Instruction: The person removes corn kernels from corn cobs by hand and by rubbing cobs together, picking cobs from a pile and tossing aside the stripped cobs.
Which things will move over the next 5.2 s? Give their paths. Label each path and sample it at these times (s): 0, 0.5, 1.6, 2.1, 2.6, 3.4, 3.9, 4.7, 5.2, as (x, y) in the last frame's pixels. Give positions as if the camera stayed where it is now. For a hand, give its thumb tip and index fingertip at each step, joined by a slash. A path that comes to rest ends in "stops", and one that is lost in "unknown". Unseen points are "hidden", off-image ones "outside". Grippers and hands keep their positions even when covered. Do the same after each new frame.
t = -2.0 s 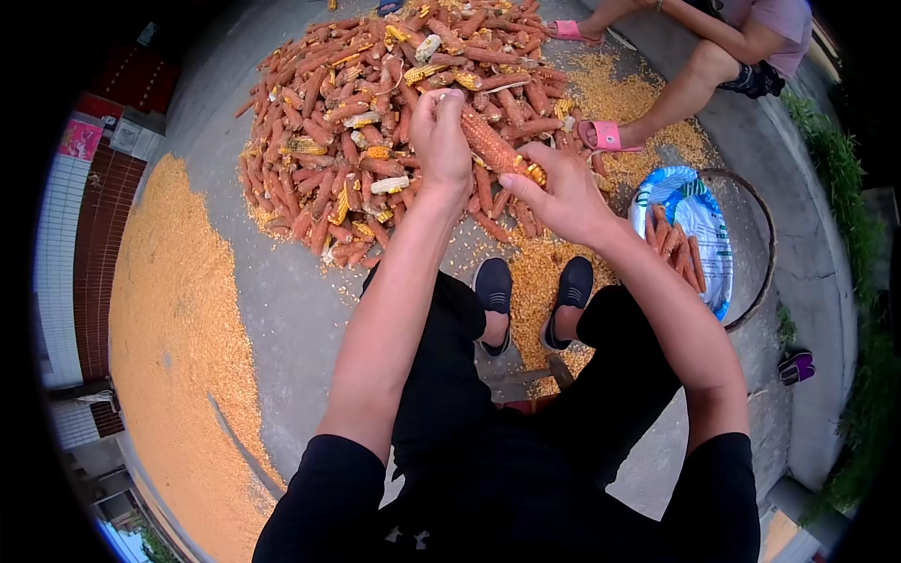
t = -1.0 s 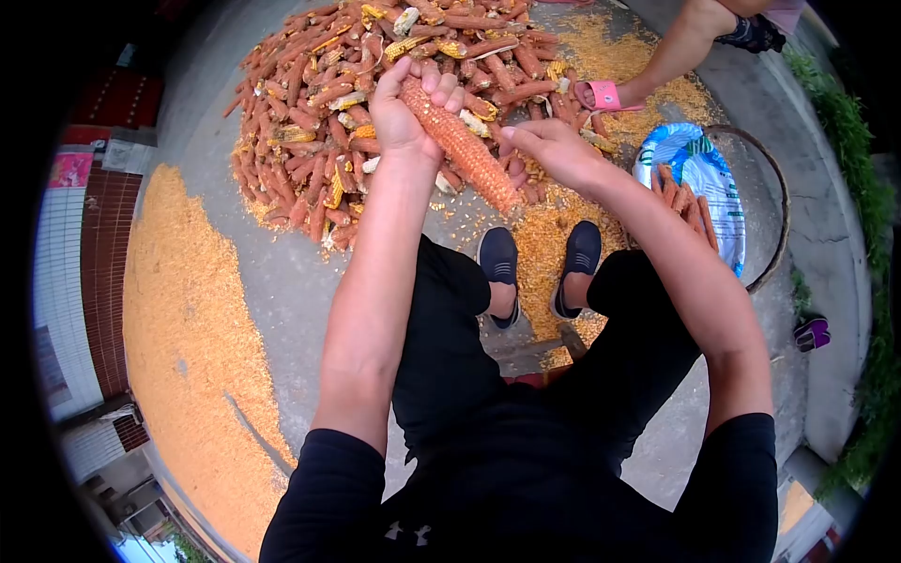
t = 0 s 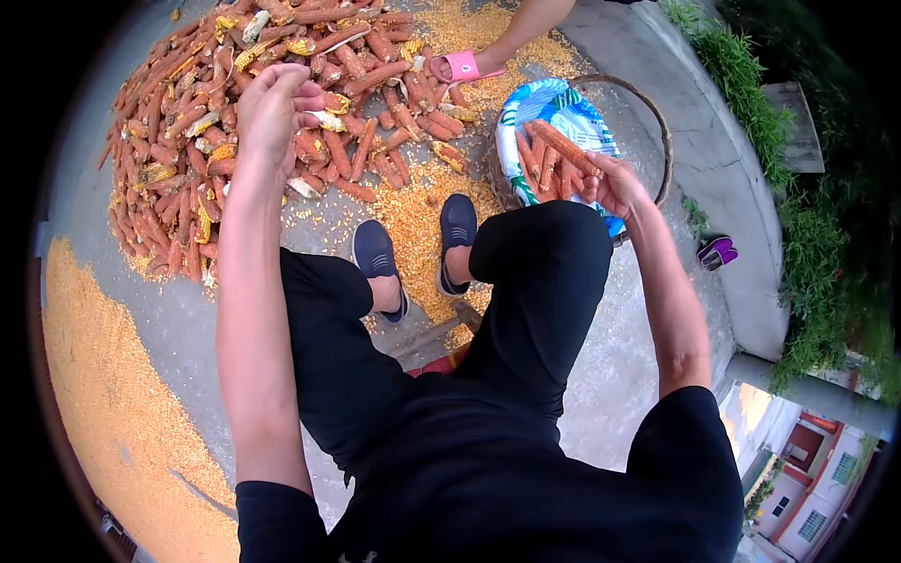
long reddish corn cob: (566, 149) (593, 156) hidden hidden hidden hidden hidden hidden hidden
corn cob with dark end and kernel patches: hidden hidden hidden hidden (380, 170) (388, 214) (378, 201) (275, 99) (310, 104)
left hand: (303, 68)/(306, 70) (336, 99)/(336, 96) (274, 103)/(276, 102) (254, 111)/(261, 110) (270, 112)/(267, 108) (248, 130)/(254, 125) (261, 123)/(259, 119) (267, 61)/(271, 95) (308, 49)/(302, 75)
right hand: (590, 152)/(580, 157) (609, 159)/(603, 158) (428, 150)/(427, 136) (432, 133)/(433, 126) (377, 172)/(388, 165) (399, 224)/(411, 213) (375, 216)/(387, 212) (266, 131)/(289, 110) (312, 71)/(313, 114)

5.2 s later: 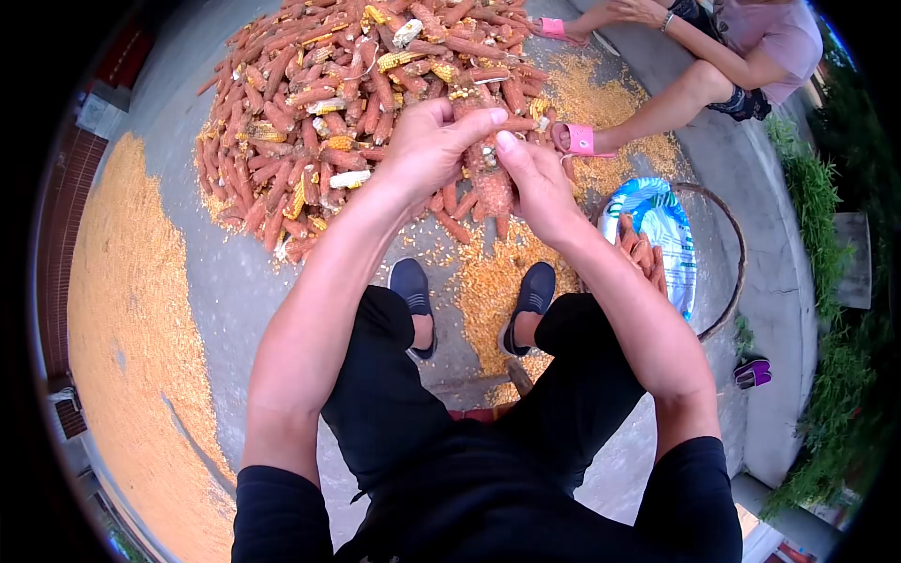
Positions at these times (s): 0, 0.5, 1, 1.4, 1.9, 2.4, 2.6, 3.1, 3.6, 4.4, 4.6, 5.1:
corn cob with dark end and kernel patches: (486, 162) (489, 170) (476, 161) (493, 157) (458, 140) (482, 159) (489, 153) (482, 159) (474, 159) (487, 166) (487, 169) (496, 181)
left hand: (504, 111)/(484, 129) (510, 113)/(494, 132) (503, 113)/(478, 120) (515, 121)/(471, 130) (459, 104)/(451, 129) (490, 123)/(473, 163) (491, 126)/(480, 170) (483, 112)/(492, 151) (471, 106)/(473, 154) (512, 143)/(491, 180) (513, 168)/(476, 195) (523, 185)/(499, 190)
right hand: (501, 134)/(479, 169) (512, 151)/(488, 172) (482, 171)/(470, 159) (515, 137)/(482, 157) (460, 187)/(493, 128) (473, 173)/(490, 145) (489, 166)/(489, 159) (519, 128)/(495, 153) (500, 154)/(496, 179) (506, 143)/(495, 149) (517, 140)/(509, 133) (514, 151)/(500, 142)

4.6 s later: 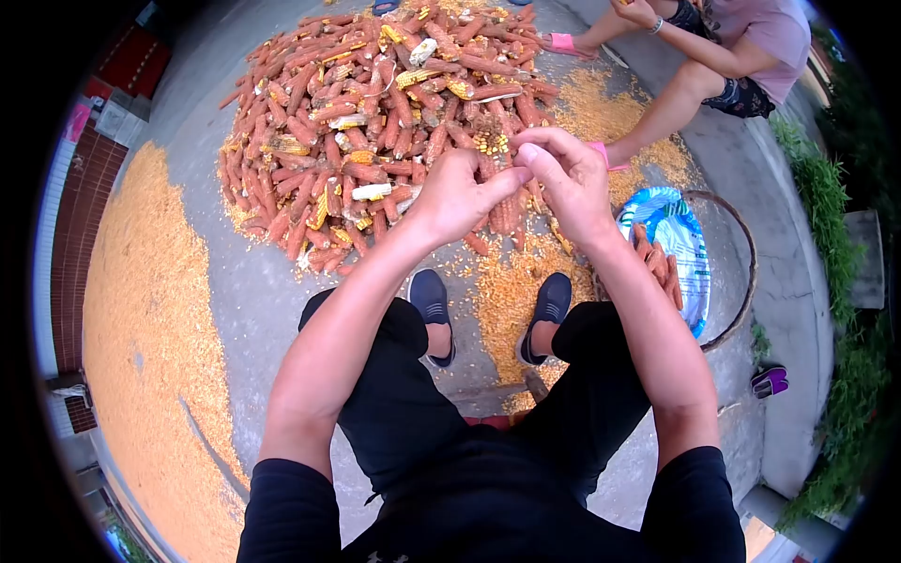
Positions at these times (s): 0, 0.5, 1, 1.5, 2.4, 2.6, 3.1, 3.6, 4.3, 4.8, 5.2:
corn cob with dark end and kernel patches: (498, 176) (507, 187) (501, 163) (667, 239) hidden hidden hidden hidden hidden hidden hidden
slender bare red corn cob: (474, 242) (474, 242) (474, 242) (474, 242) (474, 242) (474, 242) (470, 243) (474, 223) (655, 268) hidden hidden
left hand: (522, 175)/(490, 201) (531, 190)/(510, 196) (498, 185)/(506, 153) (435, 166)/(427, 144) (418, 158)/(410, 152) (414, 174)/(411, 156) (430, 172)/(428, 149) (437, 163)/(426, 147) (416, 156)/(405, 146) (443, 163)/(437, 149) (420, 161)/(420, 139)
right hand: (524, 148)/(517, 143) (523, 160)/(510, 152) (526, 188)/(519, 173) (674, 239)/(679, 236) (511, 239)/(507, 223) (478, 236)/(482, 218) (481, 266)/(490, 266) (495, 239)/(503, 243) (663, 276)/(661, 266) (516, 221)/(519, 209) (470, 223)/(482, 215)

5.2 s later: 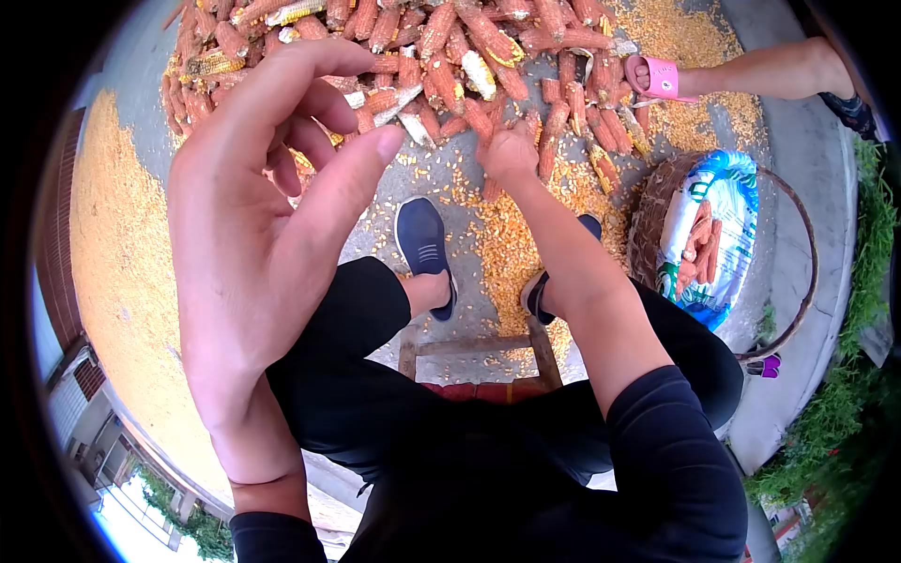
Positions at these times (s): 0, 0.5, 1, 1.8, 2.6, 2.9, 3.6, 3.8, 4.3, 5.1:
bare red corn cob: (480, 122) (490, 178) (550, 167) (862, 320) hidden hidden hidden hidden hidden hidden
long corn cob with a strip of yellow kernels: hidden (505, 218) (516, 202) (589, 129) (714, 193) (790, 285) (772, 305) (742, 299) (765, 312) (707, 334)
left hand: (370, 136)/(372, 68) (342, 158)/(336, 92) (411, 185)/(383, 116) (555, 224)/(551, 199) (619, 275)/(608, 160) (692, 317)/(682, 260) (685, 352)/(691, 293) (660, 327)/(654, 274) (694, 366)/(680, 276) (674, 339)/(615, 299)
right hand: (482, 142)/(500, 130) (500, 190)/(509, 177) (529, 181)/(541, 171) (787, 213)/(767, 204) (771, 275)/(772, 248) (830, 173)/(808, 127) (850, 169)/(804, 182) (850, 162)/(801, 186) (876, 181)/(821, 183) (834, 151)/(804, 166)

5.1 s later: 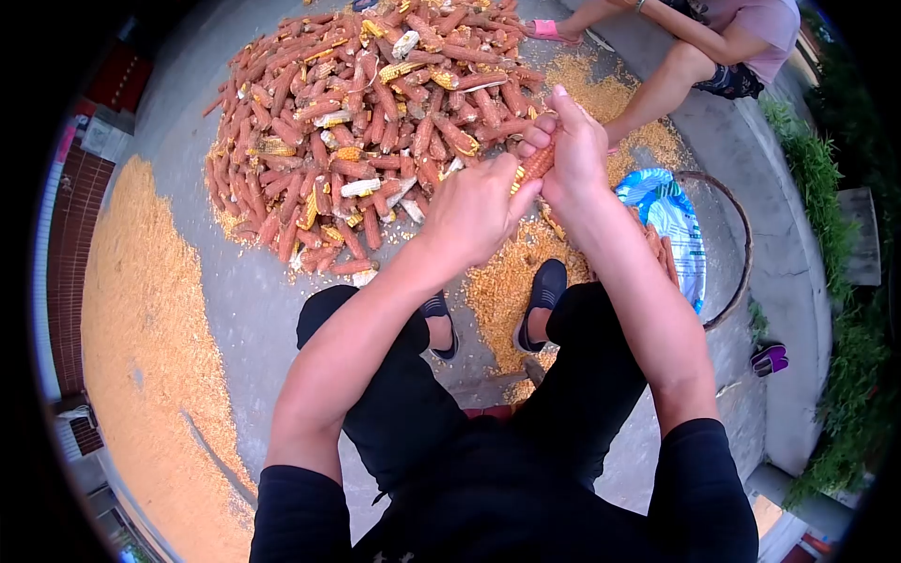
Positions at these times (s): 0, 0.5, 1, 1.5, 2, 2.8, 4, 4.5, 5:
long corn cob with a strip of yellow kernels: (532, 166) (522, 198) (535, 184) (537, 197) (554, 202) (702, 262) hidden hidden hidden
thick bare corn cob with brown end: (463, 203) (463, 203) (463, 203) (463, 203) (463, 203) (463, 203) (463, 203) (493, 166) (528, 125)
short corn cob with rows of yellow kernels: (478, 243) (478, 243) (478, 243) (478, 243) (478, 243) (478, 243) (478, 243) (495, 213) (537, 139)
left hand: (534, 187)/(503, 182) (513, 166)/(513, 184) (542, 196)/(534, 191) (517, 168)/(533, 182) (542, 178)/(547, 198) (536, 282)/(531, 270) (492, 299)/(501, 285) (492, 213)/(480, 197) (519, 168)/(502, 120)
right hand: (558, 89)/(551, 104) (542, 102)/(545, 111) (547, 104)/(549, 110) (568, 94)/(562, 98) (590, 95)/(583, 92) (706, 211)/(703, 221) (472, 232)/(486, 220) (486, 207)/(484, 202) (539, 109)/(519, 115)

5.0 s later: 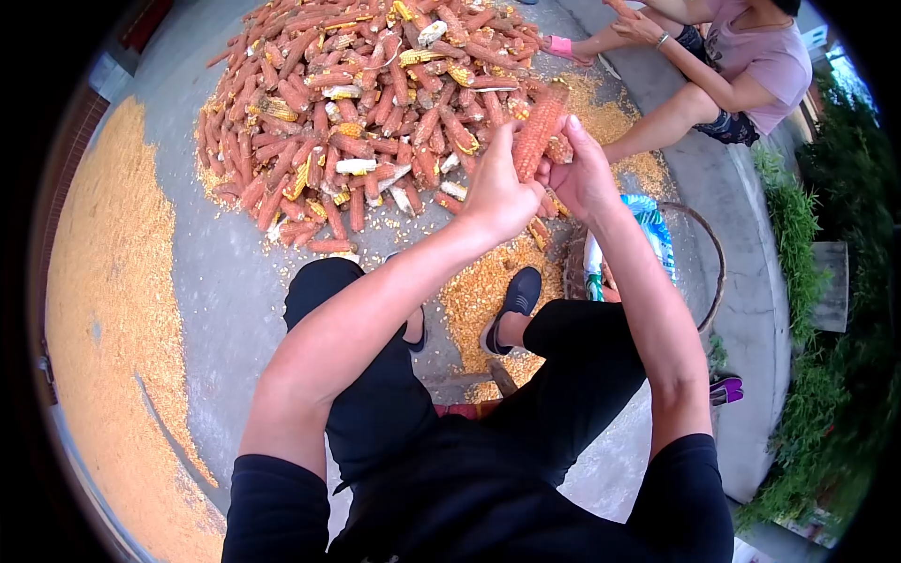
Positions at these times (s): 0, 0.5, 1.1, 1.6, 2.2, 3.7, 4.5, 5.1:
thick bare corn cob with brown end: (536, 134) (463, 126) (489, 135) (484, 147) (456, 127) (442, 128) (455, 116) (461, 127)
short corn cob with rows of yellow kernels: (559, 148) (546, 141) (540, 130) (532, 131) (516, 138) (490, 147) (497, 147) (494, 133)
left hand: (537, 171)/(530, 124) (510, 123)/(510, 131) (532, 163)/(527, 159) (532, 164)/(533, 165) (504, 122)/(503, 133) (488, 118)/(490, 137) (504, 129)/(498, 122) (505, 128)/(503, 126)
right hand: (567, 121)/(544, 122) (572, 118)/(545, 121) (516, 128)/(518, 133) (549, 104)/(517, 120) (504, 140)/(521, 139) (506, 171)/(510, 174) (504, 180)/(506, 176) (493, 172)/(519, 158)

